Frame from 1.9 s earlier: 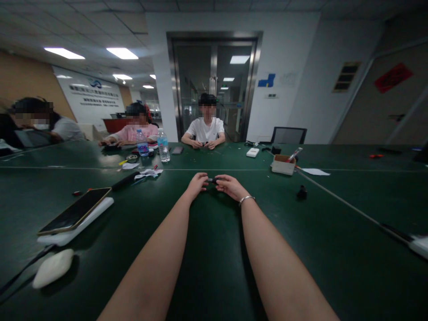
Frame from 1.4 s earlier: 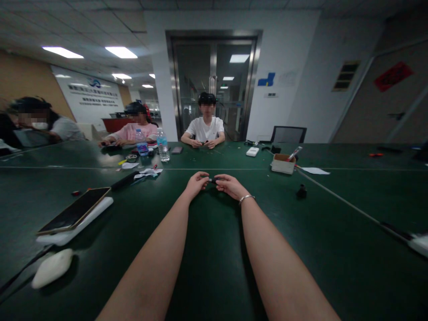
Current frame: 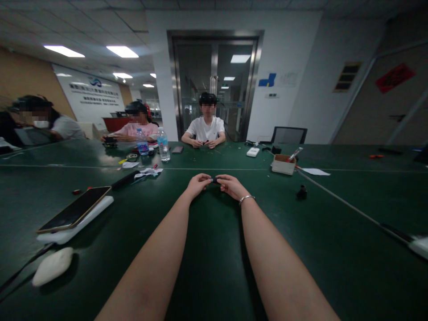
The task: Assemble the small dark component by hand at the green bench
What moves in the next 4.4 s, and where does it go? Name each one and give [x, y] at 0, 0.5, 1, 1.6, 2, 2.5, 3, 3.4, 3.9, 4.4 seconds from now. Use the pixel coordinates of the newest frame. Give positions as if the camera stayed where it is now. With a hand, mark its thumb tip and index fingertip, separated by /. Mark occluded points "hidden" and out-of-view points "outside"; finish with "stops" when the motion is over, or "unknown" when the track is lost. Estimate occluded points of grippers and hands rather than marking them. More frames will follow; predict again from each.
left hand: [212, 180]/[211, 178] [213, 180]/[212, 180] [212, 178]/[211, 179] [212, 180]/[211, 181] [212, 178]/[210, 183] [212, 178]/[209, 184] [210, 176]/[209, 185] [213, 181]/[212, 179] [211, 175]/[209, 187] [211, 174]/[209, 185]

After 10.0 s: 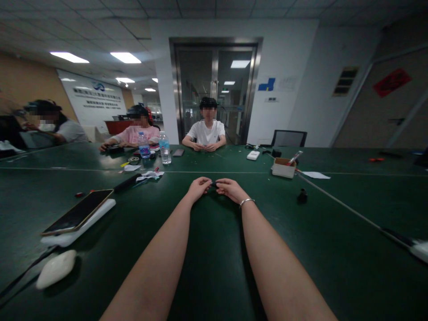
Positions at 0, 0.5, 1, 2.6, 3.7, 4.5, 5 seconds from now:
small black plastic housing: [214, 185] [214, 184] [214, 184] [217, 184] hidden hidden [125, 203]
small black plastic housing: [302, 197] [302, 197] [302, 197] [302, 197] hidden hidden [231, 190]
small metal insert: [303, 190] [303, 190] [303, 190] [303, 190] hidden hidden [225, 188]
right hand: [217, 185]/[217, 182] [217, 186]/[217, 182] [217, 186]/[217, 182] [217, 187]/[219, 181] [265, 169]/[267, 165] [281, 190]/[283, 184] [232, 189]/[231, 186]

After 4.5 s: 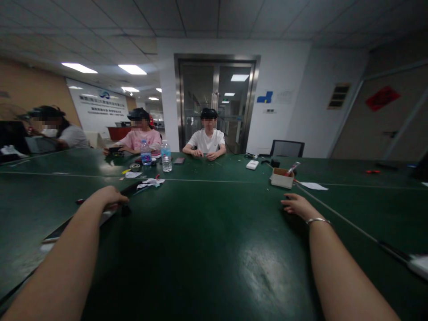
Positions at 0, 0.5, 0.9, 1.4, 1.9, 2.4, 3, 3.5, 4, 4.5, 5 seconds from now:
small black plastic housing: hidden [126, 211] [123, 213] [118, 214] stops
small black plastic housing: hidden [231, 200] [216, 198] [220, 197] [223, 195] [219, 197] stops
small metal insert: hidden [225, 198] [204, 200] [204, 200] [210, 195] [212, 194] [212, 194] stops
right hand: [279, 202]/[282, 195] [232, 199]/[231, 196] [218, 208]/[213, 193] [218, 200]/[217, 196] [218, 199]/[220, 196] [216, 201]/[214, 195] [220, 197]/[218, 193] [221, 196]/[220, 191] [221, 199]/[220, 192] stops

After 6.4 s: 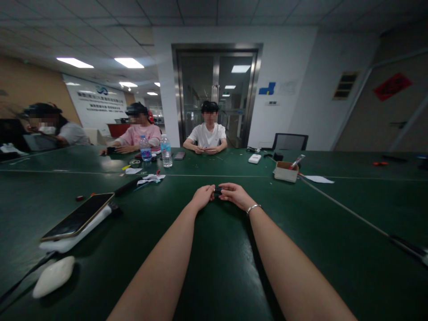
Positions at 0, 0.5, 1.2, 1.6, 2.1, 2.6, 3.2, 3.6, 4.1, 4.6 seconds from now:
left hand: [215, 185]/[214, 194] [209, 180]/[210, 192] [215, 188]/[215, 188] [213, 186]/[214, 187] stops

